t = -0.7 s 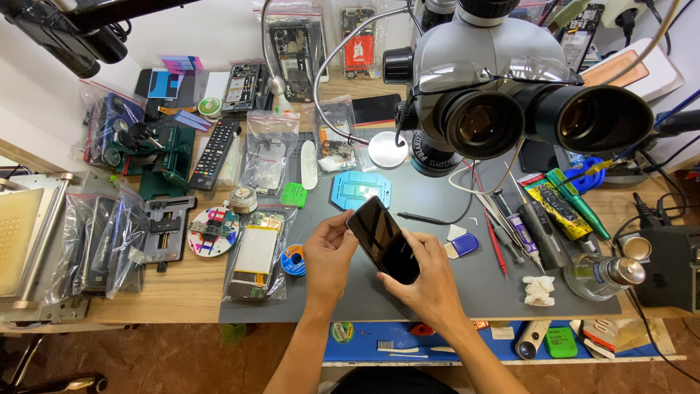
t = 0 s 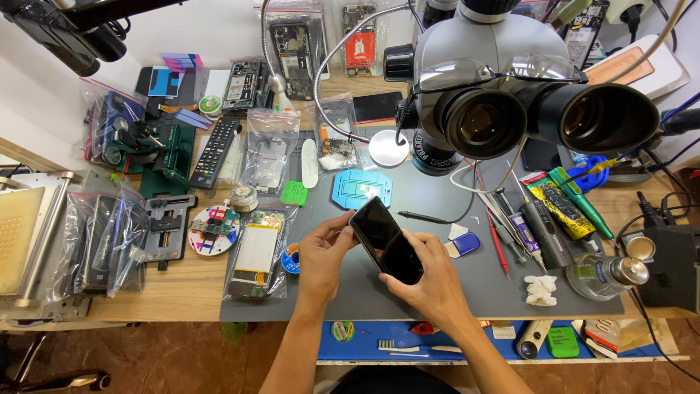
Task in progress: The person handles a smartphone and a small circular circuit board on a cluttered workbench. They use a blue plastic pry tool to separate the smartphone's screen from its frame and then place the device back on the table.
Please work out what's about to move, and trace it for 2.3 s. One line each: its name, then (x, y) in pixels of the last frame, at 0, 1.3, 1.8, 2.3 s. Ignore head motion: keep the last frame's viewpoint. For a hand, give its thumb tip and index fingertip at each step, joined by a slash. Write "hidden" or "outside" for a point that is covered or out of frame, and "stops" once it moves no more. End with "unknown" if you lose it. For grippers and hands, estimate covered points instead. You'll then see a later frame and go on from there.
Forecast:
black smartphone body with screen: (386, 241) (396, 255) (403, 241) (437, 244)
white smartphone back cover: hidden (383, 273) (389, 261) (368, 219)
left hand: (351, 228)/(353, 212) (352, 248)/(356, 230) (355, 256)/(347, 237) (346, 240)/(331, 228)
right hand: (384, 278)/(399, 229) (404, 286)/(409, 234) (426, 251)/(415, 236) (467, 245)/(430, 248)

